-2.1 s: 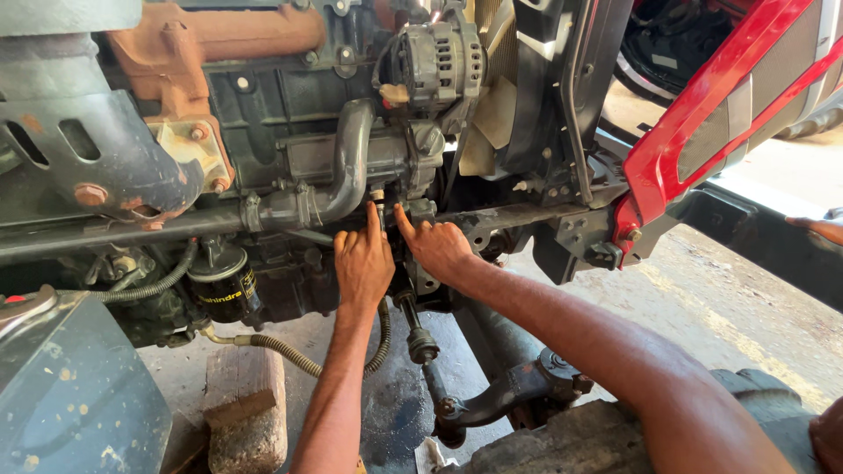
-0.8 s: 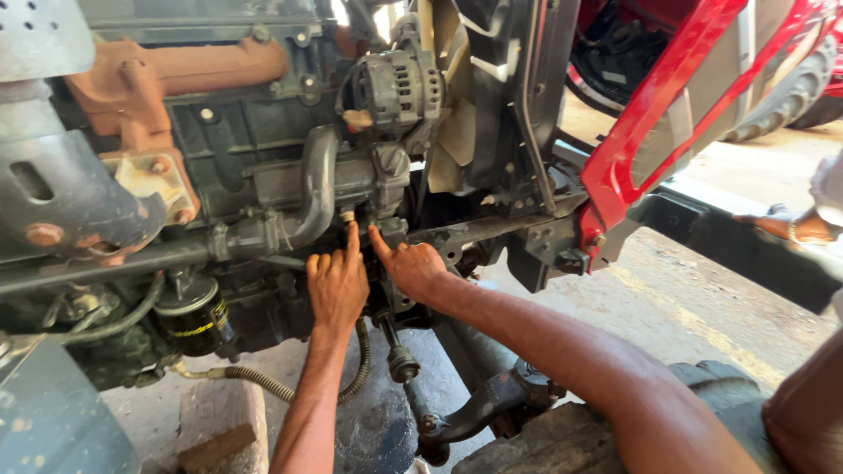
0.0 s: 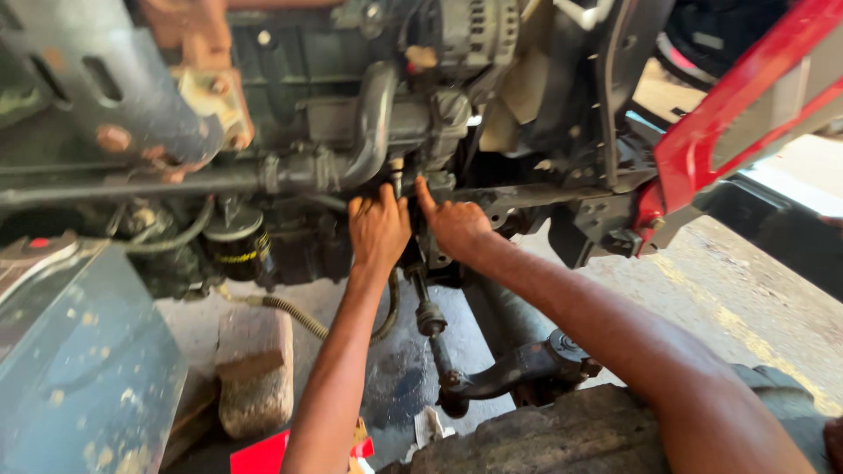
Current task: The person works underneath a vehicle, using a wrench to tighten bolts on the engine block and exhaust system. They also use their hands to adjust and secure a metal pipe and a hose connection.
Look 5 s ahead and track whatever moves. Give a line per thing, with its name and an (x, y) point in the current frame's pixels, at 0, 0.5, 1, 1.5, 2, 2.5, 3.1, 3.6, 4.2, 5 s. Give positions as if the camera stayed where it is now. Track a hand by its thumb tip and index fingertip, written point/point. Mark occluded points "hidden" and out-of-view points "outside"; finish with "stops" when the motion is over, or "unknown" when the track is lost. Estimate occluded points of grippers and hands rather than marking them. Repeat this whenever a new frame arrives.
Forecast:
spring-wrapped hose with metal fitting: (319, 330) (318, 340) (345, 284) (371, 282) (369, 271) (375, 284) (360, 282) (375, 286) (375, 282) (374, 272)
left hand: (405, 200)/(390, 199) (404, 206)/(388, 212) (412, 186)/(398, 196) (425, 205)/(410, 195) (429, 200)/(410, 179) (422, 220)/(412, 201) (377, 227)/(367, 227) (374, 216)/(392, 234) (372, 200)/(399, 225) (375, 204)/(400, 223)
right hand: (444, 228)/(423, 176) (439, 237)/(417, 184) (427, 213)/(425, 198) (433, 186)/(419, 180) (426, 198)/(419, 195) (427, 214)/(419, 204) (427, 212)/(422, 206) (427, 211)/(419, 201) (422, 221)/(424, 225) (435, 186)/(422, 190)

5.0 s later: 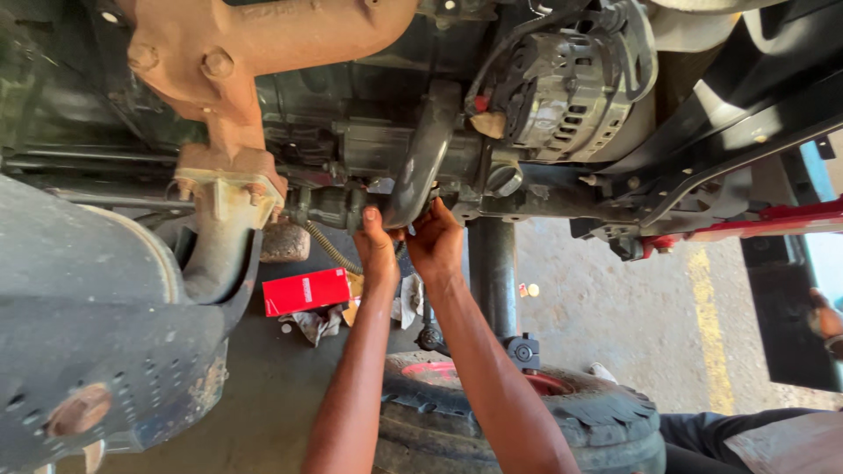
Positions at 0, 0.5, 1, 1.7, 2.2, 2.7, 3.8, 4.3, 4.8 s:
right hand: (440, 198)/(425, 194) (442, 186)/(421, 188) (442, 185)/(415, 188) (441, 177)/(413, 186) stops

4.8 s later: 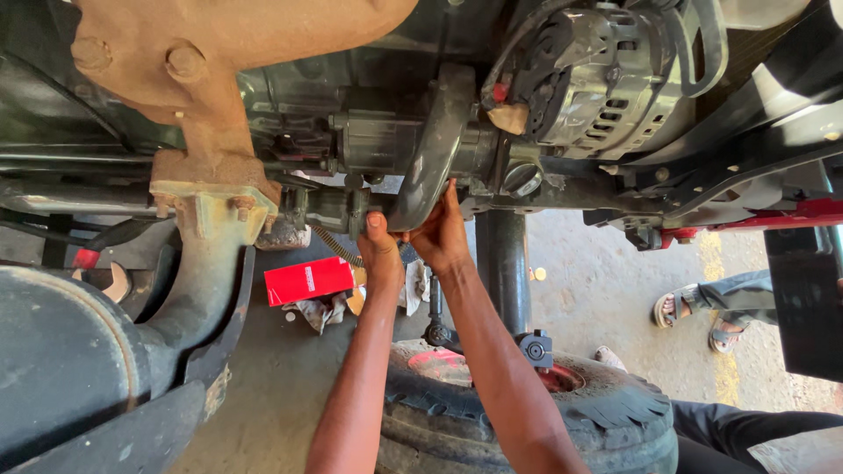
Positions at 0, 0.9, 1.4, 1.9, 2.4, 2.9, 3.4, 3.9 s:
left hand: (371, 215)/(388, 222) (373, 215)/(389, 221) (372, 219)/(383, 200) (364, 226)/(376, 194) (365, 225)/(375, 188) stops
right hand: (456, 179)/(422, 183) (459, 183)/(424, 183) (456, 190)/(440, 182) (444, 194)/(424, 183) (446, 198)/(426, 185) (448, 188)/(421, 177) (447, 192)/(422, 181) (443, 189)/(415, 178)

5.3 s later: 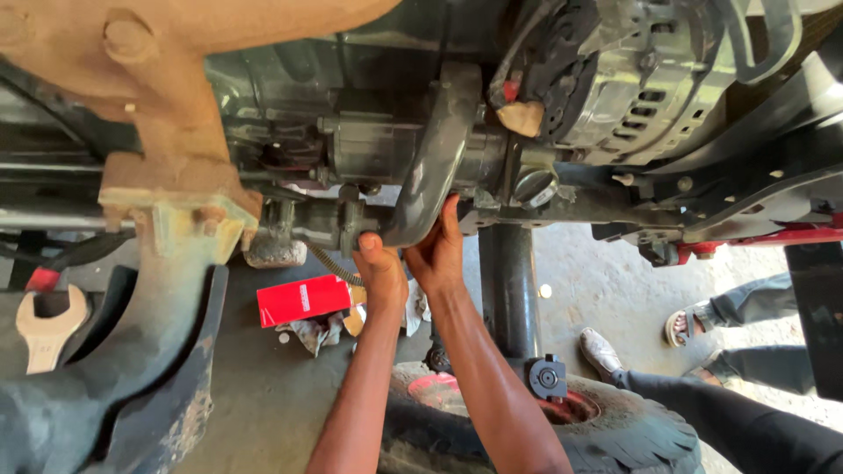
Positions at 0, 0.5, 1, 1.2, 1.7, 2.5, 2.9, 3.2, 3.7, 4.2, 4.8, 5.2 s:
open-end wrench with yellow tape: (46, 345) (46, 345) (46, 345) (46, 345) (46, 345) (46, 345) (46, 345) (46, 345) (12, 394) (398, 375) (307, 298) (380, 276)
spring-wrapped hose with metal fitting: (342, 274) (342, 275) (340, 277) (343, 281) (343, 278) (339, 287) (387, 309) (425, 326) (408, 308) (382, 280) stops
left hand: (362, 243)/(373, 203) (364, 244)/(374, 206) (358, 244)/(373, 207) (363, 241)/(376, 204) (362, 246)/(370, 199) (360, 248)/(377, 219) (389, 216)/(402, 213) (436, 359)/(429, 325) outside/(6, 431) (354, 392)/(333, 323) (447, 165)/(406, 77) (446, 157)/(408, 67)
right hand: (457, 199)/(425, 187) (464, 189)/(421, 183) (458, 188)/(425, 179) (455, 200)/(422, 185) (456, 198)/(423, 184) (456, 193)/(422, 185) (471, 194)/(434, 182) (545, 268)/(519, 264) (202, 453)/(197, 444) (401, 342)/(383, 353) (376, 225)/(365, 210) (389, 240)/(378, 228)

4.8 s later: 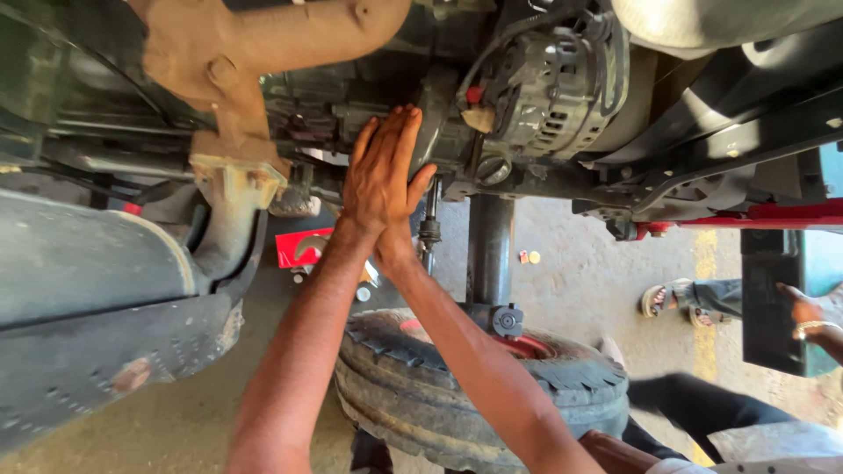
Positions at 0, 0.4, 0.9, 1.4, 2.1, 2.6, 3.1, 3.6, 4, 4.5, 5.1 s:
open-end wrench with yellow tape: (329, 245) (382, 235) (444, 325) (459, 294) (373, 233) (402, 226) (437, 249) (485, 198) (402, 229) (452, 242) (478, 209)
right hand: (383, 198)/(376, 185) (392, 210)/(385, 199) (439, 313)/(438, 275) (439, 288)/(447, 285) (393, 195)/(388, 195) (418, 200)/(407, 193) (435, 233)/(430, 233) (470, 195)/(463, 198) (410, 204)/(395, 210) (447, 218)/(438, 222) (467, 203)/(462, 209)

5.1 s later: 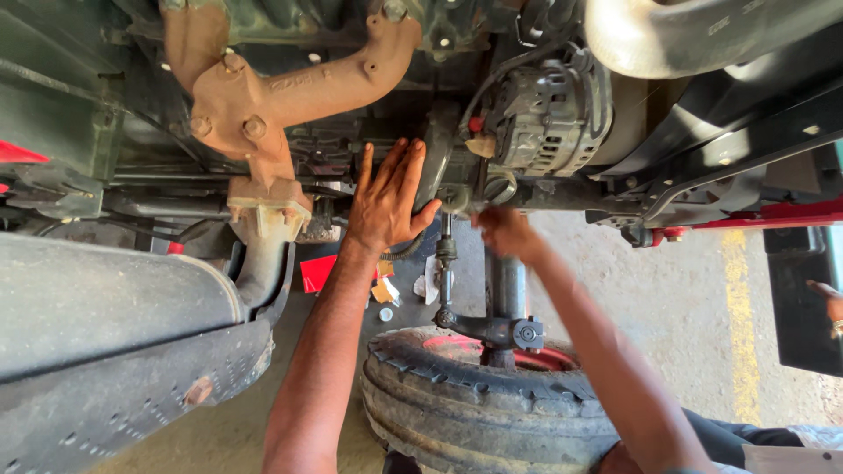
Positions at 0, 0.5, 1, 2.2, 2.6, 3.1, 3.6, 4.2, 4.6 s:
open-end wrench with yellow tape: (490, 226) (443, 247) (437, 255) (462, 258) (461, 247) (411, 250) (456, 266) (484, 237) (444, 249)
right hand: (479, 222)/(475, 227) (442, 235)/(440, 221) (434, 233)/(429, 239) (463, 249)/(452, 237) (452, 227)/(445, 229) (416, 234)/(409, 227) (452, 247)/(444, 247) (476, 236)/(472, 233) (437, 239)/(440, 220)

